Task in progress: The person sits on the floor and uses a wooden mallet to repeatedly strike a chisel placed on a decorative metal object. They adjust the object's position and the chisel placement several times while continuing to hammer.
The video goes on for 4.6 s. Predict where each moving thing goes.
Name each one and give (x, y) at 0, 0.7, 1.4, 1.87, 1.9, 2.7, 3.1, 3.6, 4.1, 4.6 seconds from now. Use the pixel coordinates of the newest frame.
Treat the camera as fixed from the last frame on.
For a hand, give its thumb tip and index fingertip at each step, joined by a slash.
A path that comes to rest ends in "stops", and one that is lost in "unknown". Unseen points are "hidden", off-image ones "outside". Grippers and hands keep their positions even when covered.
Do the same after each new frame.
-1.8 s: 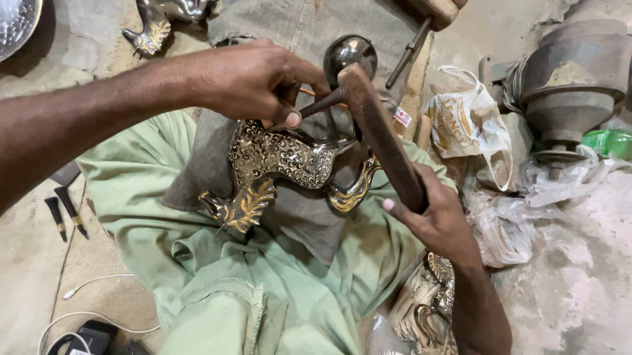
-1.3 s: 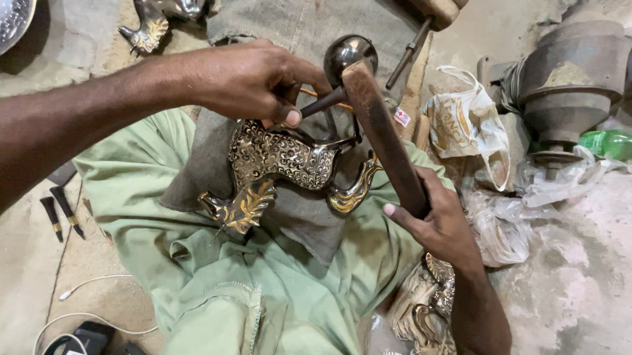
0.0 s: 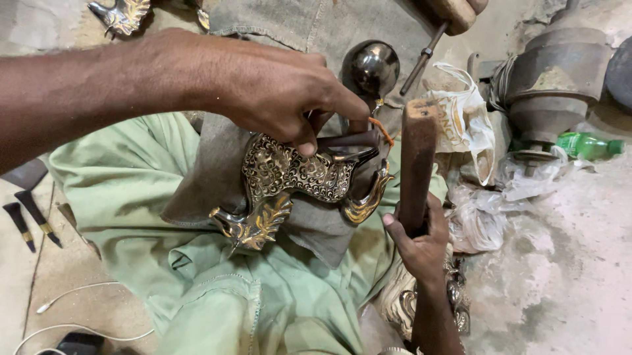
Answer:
wooden mallet stick: (416, 168) (414, 189) (405, 186) (469, 198) (397, 191) (443, 194) (434, 206) (537, 230) (543, 251) (542, 251)
dark metal chisel: (341, 141) (332, 181) (321, 187) (319, 184) (319, 183) (331, 184) (333, 188) (342, 190) (344, 193) (345, 195)
left hand: (316, 155)/(373, 137) (303, 192)/(373, 174) (293, 203)/(349, 182) (288, 191)/(339, 173) (288, 191)/(339, 173) (295, 195)/(364, 168) (303, 203)/(367, 187) (308, 198)/(371, 184) (315, 206)/(372, 188) (311, 204)/(371, 184)
right hand: (388, 219)/(412, 196) (397, 221)/(421, 213) (392, 223)/(415, 214) (395, 221)/(422, 211) (393, 221)/(420, 210) (412, 224)/(445, 208) (417, 224)/(437, 223) (425, 220)/(457, 218) (430, 223)/(459, 220) (434, 229)/(451, 224)

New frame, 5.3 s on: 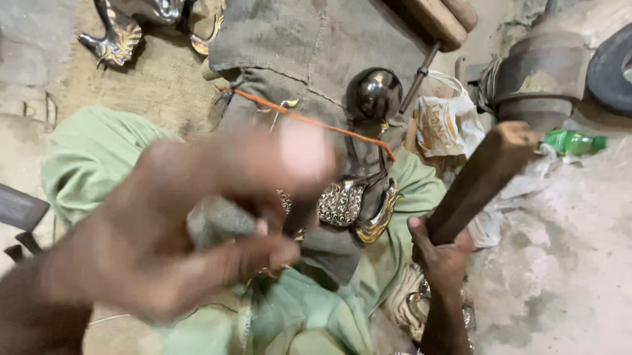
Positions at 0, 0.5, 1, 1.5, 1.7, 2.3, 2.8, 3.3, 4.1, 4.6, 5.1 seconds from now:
wooden mallet stick: (479, 182) (417, 198) (403, 198) (422, 202) (432, 211) (437, 220) (531, 254) (535, 281) (437, 235) (512, 269) (521, 282)
dark metal chisel: (301, 207) (309, 213) (314, 217) (319, 221) (347, 207) (367, 224) (366, 222) (367, 224) (368, 231) (370, 235) (370, 237)
left hand: (302, 245)/(334, 158) outside/(434, 354) (382, 332)/(449, 339) (331, 259)/(350, 180) (335, 234)/(362, 194) (340, 231)/(387, 218) (341, 230)/(386, 217) (343, 231)/(383, 218) (343, 237)/(379, 226) (345, 241)/(387, 231) (347, 248)/(386, 235)
right hand: (412, 219)/(425, 221) (380, 239)/(392, 240) (373, 237)/(385, 236) (380, 243)/(393, 237) (390, 249)/(409, 246) (423, 259)/(455, 240) (442, 254)/(473, 239) (447, 264)/(475, 258) (431, 257)/(453, 246) (423, 255)/(439, 257) (419, 255)/(431, 258)

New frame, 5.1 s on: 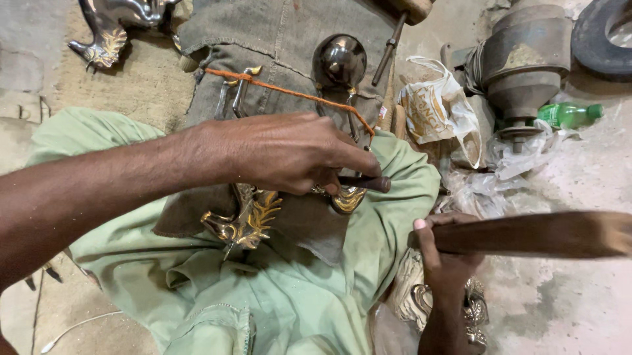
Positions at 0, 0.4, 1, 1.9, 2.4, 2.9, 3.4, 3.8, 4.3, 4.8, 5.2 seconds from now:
wooden mallet stick: (533, 236) (485, 215) (463, 231) (515, 260) (519, 257) (479, 242) (436, 221) (424, 228) (461, 243) (413, 231) (414, 242)
left hand: (337, 195)/(376, 179) (337, 198)/(377, 180) (334, 199)/(380, 184) (334, 196)/(385, 188) (336, 192)/(371, 184) (334, 191)/(380, 186) (331, 190)/(378, 186) (330, 192)/(377, 189) (329, 190)/(377, 195) (324, 191)/(368, 196) (327, 188)/(370, 200)
right hand: (423, 221)/(436, 222) (413, 223)/(428, 223) (409, 234)/(430, 229) (409, 226)/(424, 227) (410, 227)/(422, 229) (404, 233)/(423, 228) (404, 235)/(420, 230) (399, 238)/(414, 231) (396, 234)/(414, 228) (396, 234)/(413, 236) (395, 233)/(406, 236)

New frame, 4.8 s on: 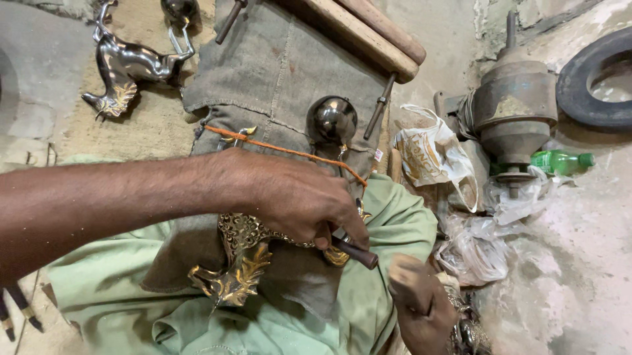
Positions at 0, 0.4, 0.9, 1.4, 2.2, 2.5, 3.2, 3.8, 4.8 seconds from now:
wooden mallet stick: (411, 283) (413, 294) (406, 241) (410, 222) (293, 265) (304, 247) (293, 273) (242, 346) (298, 274)
dark metal chisel: (350, 249) (350, 252) (313, 197) (309, 222) hidden hidden hidden (263, 236) (256, 237)
left hand: (318, 249)/(362, 254) (321, 245)/(364, 259) (302, 220)/(332, 184) (297, 237)/(321, 204) (249, 243)/(260, 233) (258, 239)/(264, 229) (259, 247)/(266, 224) (257, 259)/(268, 237) (264, 262)/(276, 228)
right hand: (394, 286)/(411, 289) (393, 284)/(404, 287) (376, 283)/(398, 263) (407, 273)/(446, 247) (401, 266)/(399, 247) (404, 251)/(404, 235) (405, 266)/(404, 249) (398, 274)/(406, 253) (411, 268)/(416, 255)

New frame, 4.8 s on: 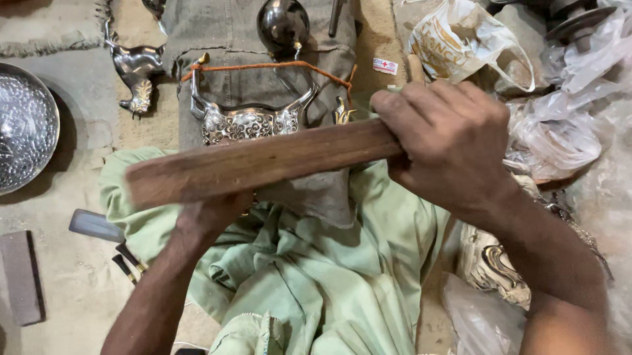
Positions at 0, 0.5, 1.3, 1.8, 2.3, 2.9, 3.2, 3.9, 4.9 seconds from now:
wooden mallet stick: (267, 161) (235, 209) (353, 57) (299, 102) (315, 105) (346, 109) (465, 77) (362, 131) (391, 68)
dark metal chisel: (252, 157) (251, 159) (224, 130) (268, 138) (275, 134) (283, 130) (287, 127) hidden (244, 91)
left hand: (262, 175)/(260, 140) (255, 173)/(254, 149) (246, 143)/(236, 117) (247, 152)/(265, 124) (252, 154)/(272, 127) (260, 146)/(285, 114) (258, 149)/(285, 107) (262, 154)/(290, 116) (269, 104)/(235, 62)
right hand: (393, 133)/(379, 108) (386, 140)/(379, 112) (386, 136)/(402, 97) (371, 136)/(369, 97) (380, 133)/(379, 109) (398, 132)/(406, 110) (396, 136)/(411, 128) (398, 149)/(413, 119) (403, 129)/(421, 94)

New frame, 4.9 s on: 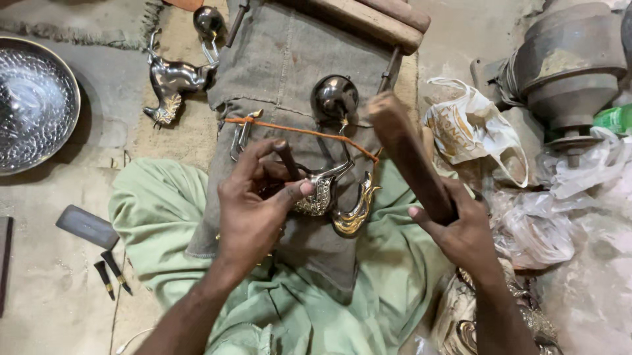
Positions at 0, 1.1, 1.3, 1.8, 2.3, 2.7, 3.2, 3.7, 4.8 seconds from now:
wooden mallet stick: (412, 158) (271, 94) (286, 108) (267, 80) (291, 91) (293, 79) (303, 73) (309, 55) (314, 133)
dark metal chisel: (290, 165) (288, 154) (290, 154) (292, 156) (294, 156) (297, 157) (300, 157) (302, 159) (304, 166)
left hand: (309, 180)/(288, 139) (303, 166)/(282, 138) (299, 172)/(282, 135) (304, 171)/(286, 140) (306, 173)/(291, 143) (309, 173)/(295, 138) (306, 177)/(298, 132) (310, 175)/(303, 137) (306, 178)/(308, 143)
right hand: (412, 213)/(432, 186) (390, 111)/(359, 67) (398, 109)/(363, 69) (402, 118)/(377, 80) (423, 127)/(391, 92) (420, 130)/(391, 89) (418, 138)/(393, 106) (417, 135)/(400, 103) (414, 149)/(401, 112)

